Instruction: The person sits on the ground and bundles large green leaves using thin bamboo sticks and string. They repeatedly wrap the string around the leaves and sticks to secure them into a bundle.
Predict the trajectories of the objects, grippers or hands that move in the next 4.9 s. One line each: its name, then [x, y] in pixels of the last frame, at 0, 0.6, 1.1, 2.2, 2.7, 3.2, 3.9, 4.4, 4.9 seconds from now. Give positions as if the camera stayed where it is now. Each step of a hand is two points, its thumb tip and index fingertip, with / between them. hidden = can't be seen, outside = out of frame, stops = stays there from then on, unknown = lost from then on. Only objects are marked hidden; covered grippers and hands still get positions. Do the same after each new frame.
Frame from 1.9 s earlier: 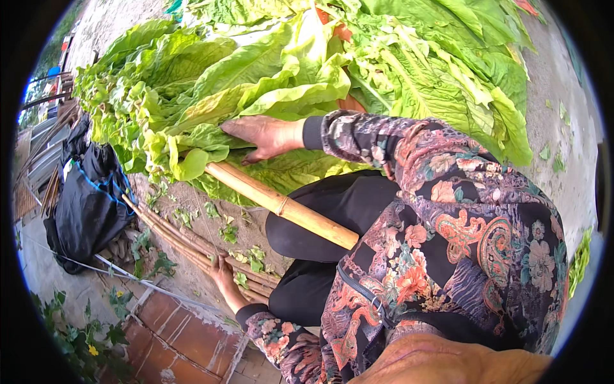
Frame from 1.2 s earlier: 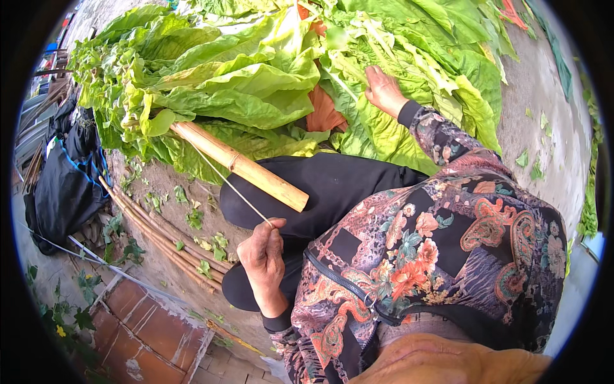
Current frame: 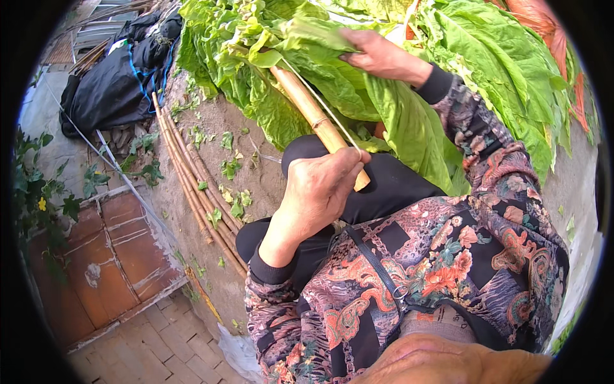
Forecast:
thin white string: [321, 103] [285, 150] [273, 156] [320, 107] [328, 104] [270, 71] [261, 127] [287, 112] [283, 108]
bunch of green leaves: [384, 91] [362, 84] [321, 113] [357, 99] [357, 99] hidden hidden hidden hidden
bunch of green leaves: hidden hidden hidden [494, 150] [458, 138] [372, 30] [358, 105] [361, 110] [361, 110]
bunch of green leaves: hidden hidden hidden hidden hidden hidden [485, 142] [489, 127] [490, 128]
left hand: [352, 159]/[359, 155] [277, 229]/[279, 229] [260, 157]/[260, 160] [353, 146]/[353, 131] [359, 144]/[359, 130] [264, 49]/[262, 55] [269, 137]/[275, 144] [299, 135]/[309, 137] [296, 132]/[307, 133]
right hand: [348, 56]/[336, 36] [339, 91]/[329, 78] [305, 125]/[288, 107] [499, 95]/[498, 89] [462, 100]/[462, 91] [294, 70]/[280, 67] [299, 106]/[295, 101] [471, 105]/[480, 93] [474, 96]/[484, 93]

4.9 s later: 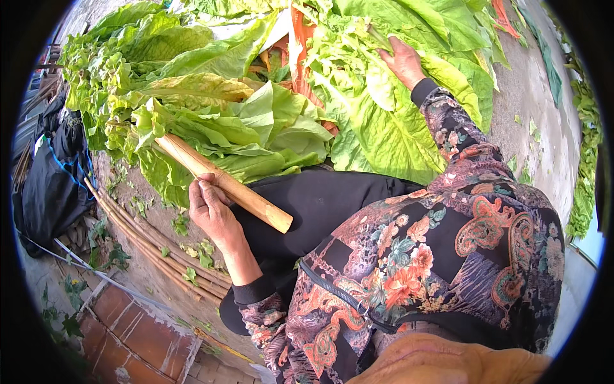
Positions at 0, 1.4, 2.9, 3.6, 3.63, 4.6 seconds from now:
thin white string: [179, 163] [153, 165] [219, 162] [201, 175] [213, 171] [189, 198]
bunch of green leaves: [408, 77] [223, 153] [241, 164] [241, 164] [241, 164] hidden
bunch of green leaves: hidden hidden [332, 85] [273, 40] [249, 51] [268, 128]
left hand: [202, 181]/[213, 176] [145, 170]/[148, 176] [254, 177]/[250, 168] [242, 197]/[244, 188] [244, 192]/[246, 183] [195, 221]/[200, 219]
right hand: [379, 51]/[390, 43] [198, 149]/[197, 145] [312, 59]/[313, 51] [248, 21]/[226, 13] [230, 45]/[209, 41] [254, 65]/[257, 66]

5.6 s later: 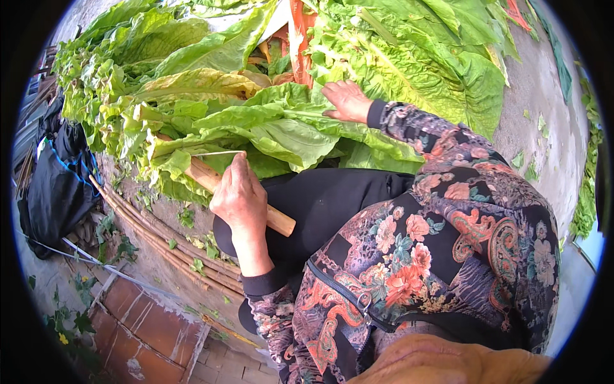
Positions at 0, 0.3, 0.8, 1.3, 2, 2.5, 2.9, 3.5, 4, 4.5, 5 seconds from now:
thin white string: [217, 153] [217, 150] [210, 143] [203, 139] [198, 167] [213, 175] [179, 161] [191, 144] [187, 144] stops
bunch of green leaves: hidden [405, 78] [392, 78] [385, 94] [295, 169] [262, 151] [265, 153] [240, 162] [274, 158] stops
bunch of green leaves: hidden hidden hidden hidden hidden hidden hidden hidden [423, 59] [420, 61] [447, 61]
left hand: [248, 162]/[245, 151] [245, 163]/[242, 149] [234, 157]/[233, 149] [244, 150]/[230, 140] [230, 170]/[224, 158] [226, 202]/[228, 201] [181, 166]/[180, 163] [222, 161]/[205, 146] [218, 161]/[203, 144] [217, 155]/[202, 142] [217, 153]/[201, 139]
right hand: [332, 111]/[331, 91] [315, 118]/[321, 99] [382, 56]/[381, 54] [367, 71]/[364, 53] [277, 174]/[262, 145] [231, 154]/[228, 148] [231, 159]/[228, 157] [208, 161]/[194, 149] [373, 69]/[375, 60] [391, 44]/[388, 33] [420, 35]/[426, 20]

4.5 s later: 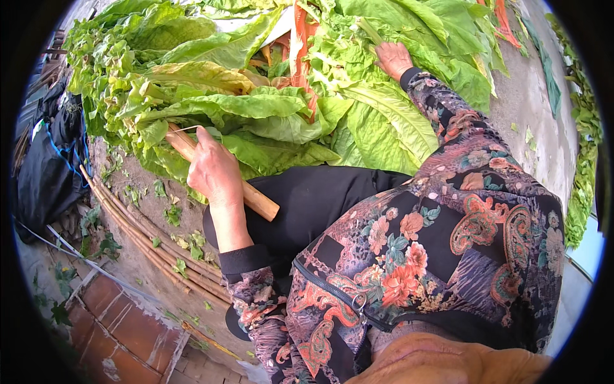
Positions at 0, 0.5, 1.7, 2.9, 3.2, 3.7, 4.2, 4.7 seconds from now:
thin white string: [186, 128] [185, 126] hidden [201, 155] [207, 152] [208, 134] [203, 154] [222, 180]
bunch of green leaves: [408, 72] [433, 72] [257, 57] [240, 117] stops
bunch of green leaves: hidden hidden hidden [400, 70] [405, 74] [333, 122] [293, 155] [260, 155]
left hand: [214, 144]/[201, 129] [213, 142]/[200, 127] [198, 123]/[199, 116] [220, 174]/[221, 168] [230, 164]/[227, 158] [258, 140]/[239, 132] [239, 172]/[235, 170] [220, 192]/[219, 190]
right hand: [381, 56]/[379, 46] [409, 48]/[415, 34] [191, 110]/[180, 105] [378, 49]/[384, 36] [382, 58]/[389, 49] [333, 117]/[325, 106] [290, 169]/[264, 152] [221, 164]/[213, 160]

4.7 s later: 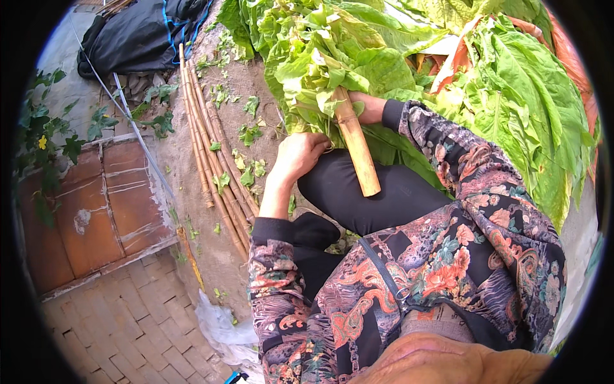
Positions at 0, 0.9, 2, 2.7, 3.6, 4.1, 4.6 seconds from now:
thin white string: [331, 134] [367, 98] [367, 96] [377, 89] [317, 126] [373, 114] [380, 134]
bunch of green leaves: [384, 134] [412, 135] [424, 147] [424, 147] hidden hidden hidden
bunch of green leaves: hidden [518, 128] [511, 108] [480, 86] [423, 120] stops
bunch of green leaves: hidden hidden hidden hidden [492, 116] [481, 120] [484, 130]
left hand: [323, 142]/[322, 140] [388, 124]/[385, 116] [391, 120]/[390, 113] [391, 120]/[390, 115] [319, 131]/[318, 131] [385, 135]/[386, 130] [400, 157]/[401, 153]
right hand: [338, 121]/[330, 113] [339, 114]/[335, 101] [510, 69]/[513, 69] outside [354, 121]/[355, 98] [502, 80]/[517, 82] [489, 68]/[495, 65]

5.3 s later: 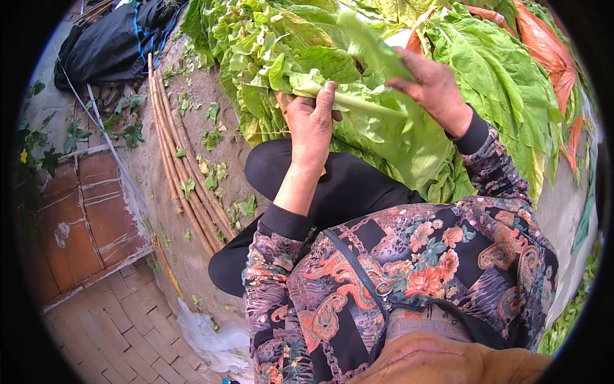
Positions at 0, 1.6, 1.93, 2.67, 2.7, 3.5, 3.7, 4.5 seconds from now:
thin white string: hidden [271, 113] [314, 104] [315, 111] [317, 111] [311, 111] [320, 107] [322, 82]
bunch of green leaves: [389, 115] [360, 116] [364, 107] [393, 124] [393, 124] [393, 124] [393, 124] hidden
bunch of green leaves: hidden hidden hidden [440, 119] [440, 119] [434, 122] [437, 120] [434, 69]
left hand: [325, 86]/[328, 85] [279, 122]/[278, 124] [321, 120]/[321, 123] [335, 138]/[339, 132] [334, 138]/[338, 131] [330, 138]/[335, 131] [336, 135]/[341, 129] [382, 116]/[354, 82]
right hand: [390, 83]/[392, 54] [330, 116]/[331, 108] [265, 120]/[268, 108] [456, 100]/[459, 90] [462, 95]/[465, 85] [427, 127]/[432, 120] [428, 124]/[432, 120] [460, 68]/[456, 56]

